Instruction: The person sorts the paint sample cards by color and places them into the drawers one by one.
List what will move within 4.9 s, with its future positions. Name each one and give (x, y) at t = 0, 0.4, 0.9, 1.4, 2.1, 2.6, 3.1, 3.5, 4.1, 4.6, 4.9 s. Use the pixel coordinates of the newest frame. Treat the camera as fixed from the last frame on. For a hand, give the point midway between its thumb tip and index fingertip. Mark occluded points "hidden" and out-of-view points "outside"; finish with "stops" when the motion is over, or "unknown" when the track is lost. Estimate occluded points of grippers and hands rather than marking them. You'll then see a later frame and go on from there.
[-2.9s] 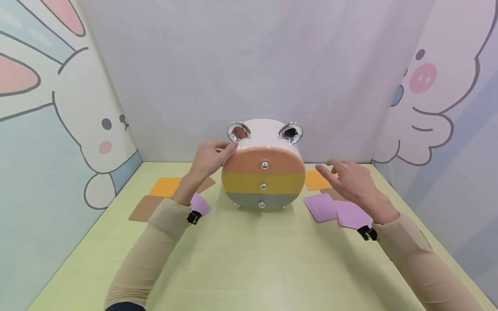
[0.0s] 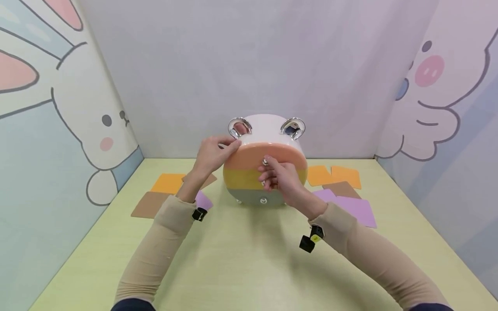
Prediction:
peach-pink drawer: (265, 158) (265, 160) (265, 163) (265, 167) (266, 171) (267, 175) (267, 179) stops
right hand: (262, 164) (262, 166) (262, 171) (262, 175) (263, 186) (263, 195) (265, 202) (265, 207) (302, 202) (346, 194) (356, 210)

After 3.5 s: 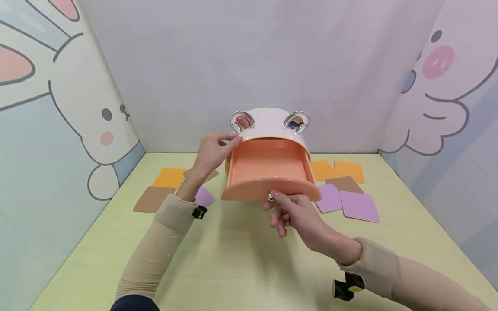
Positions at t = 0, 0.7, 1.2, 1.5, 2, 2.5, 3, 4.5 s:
purple paint sample card: (360, 206) (360, 206) (360, 206) (360, 206) (358, 204) (354, 194) (346, 173) (289, 154)
right hand: (268, 203) (307, 199) (350, 190) (359, 205) (358, 207) (354, 196) (345, 175) (289, 157)

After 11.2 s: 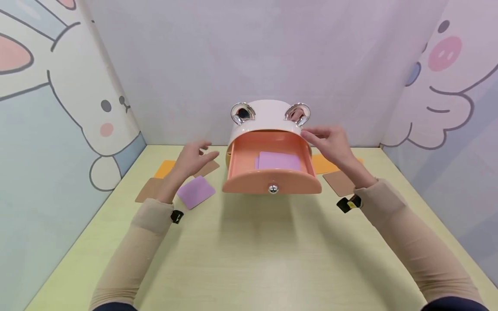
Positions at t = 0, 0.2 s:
left hand: (214, 150) (205, 171)

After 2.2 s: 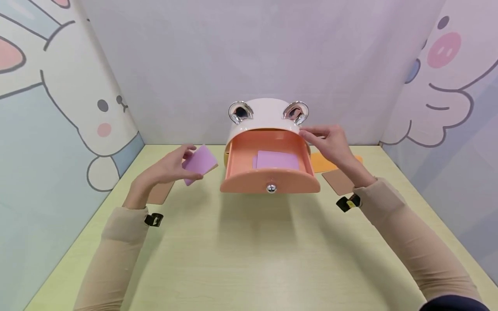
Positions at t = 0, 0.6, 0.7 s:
purple paint sample card: (199, 163) (210, 146) (213, 145)
left hand: (196, 163) (207, 150) (209, 150)

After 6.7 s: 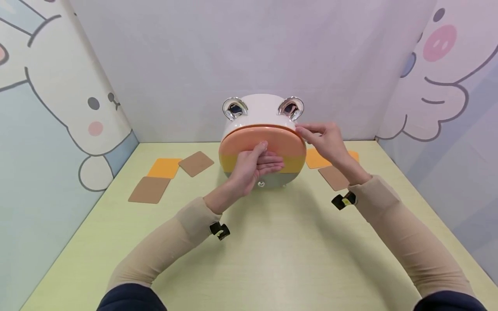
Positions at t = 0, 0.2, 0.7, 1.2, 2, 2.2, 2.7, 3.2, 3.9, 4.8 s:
yellow drawer: (262, 163) (262, 163) (262, 163) (262, 163) (263, 163) (263, 163) (263, 165) (264, 168) (265, 172) (266, 176)
left hand: (272, 148) (273, 146) (273, 144) (266, 175) (270, 168) (270, 168) (270, 172) (272, 179) (273, 186) (274, 194)

